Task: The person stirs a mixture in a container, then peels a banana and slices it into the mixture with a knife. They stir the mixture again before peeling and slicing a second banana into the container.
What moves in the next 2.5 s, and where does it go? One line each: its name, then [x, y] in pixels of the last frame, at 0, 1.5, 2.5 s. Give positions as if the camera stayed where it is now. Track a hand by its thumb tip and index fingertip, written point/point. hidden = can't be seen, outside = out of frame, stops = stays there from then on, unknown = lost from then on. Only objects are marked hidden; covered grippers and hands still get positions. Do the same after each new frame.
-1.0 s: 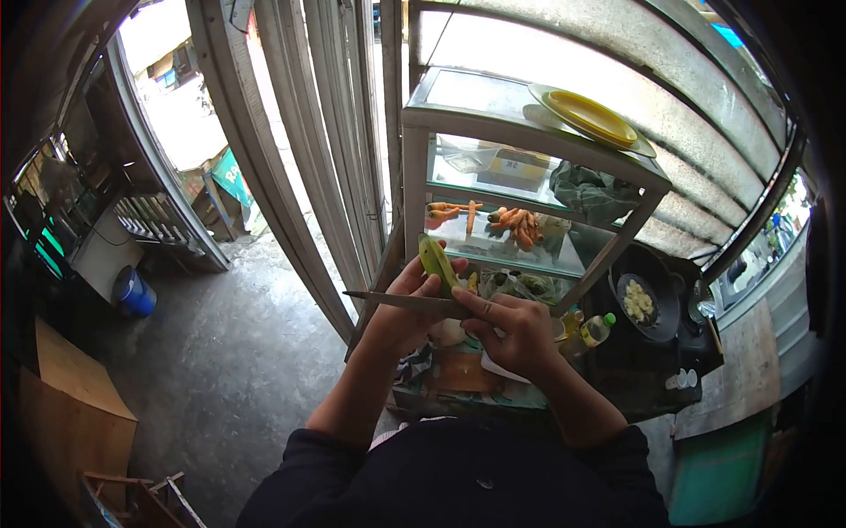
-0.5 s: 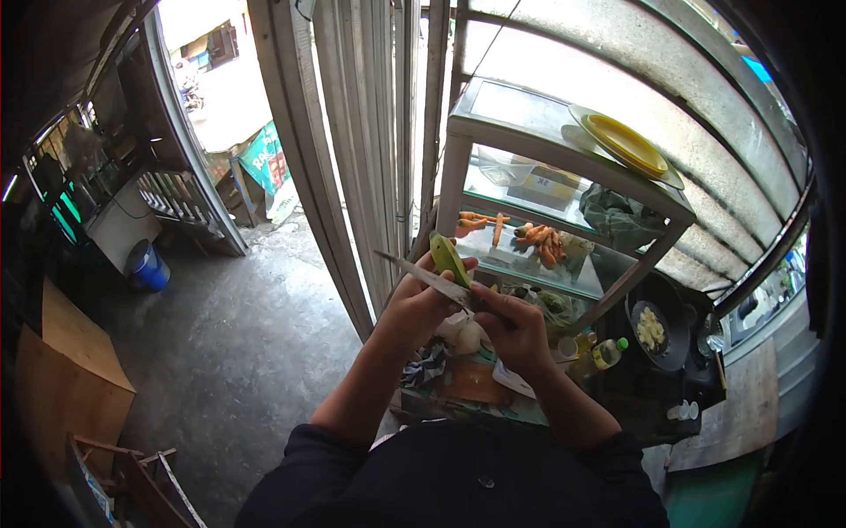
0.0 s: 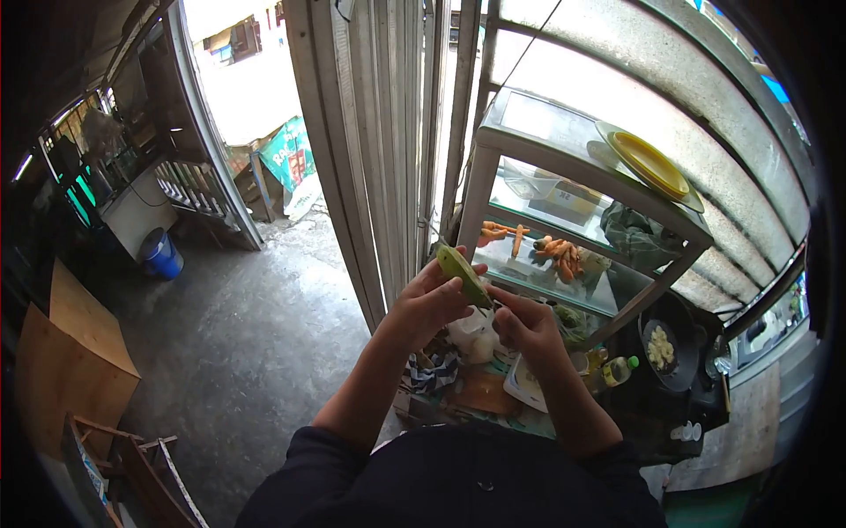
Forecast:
green banana: [463, 275] [484, 299] [479, 307]
kitchen knife: [481, 297] [479, 298] [495, 310]
left hand: [452, 274]/[463, 250] [472, 302]/[495, 297] [479, 348]/[492, 274]
right hand: [500, 312]/[485, 291] [502, 337]/[505, 302] [512, 323]/[490, 312]

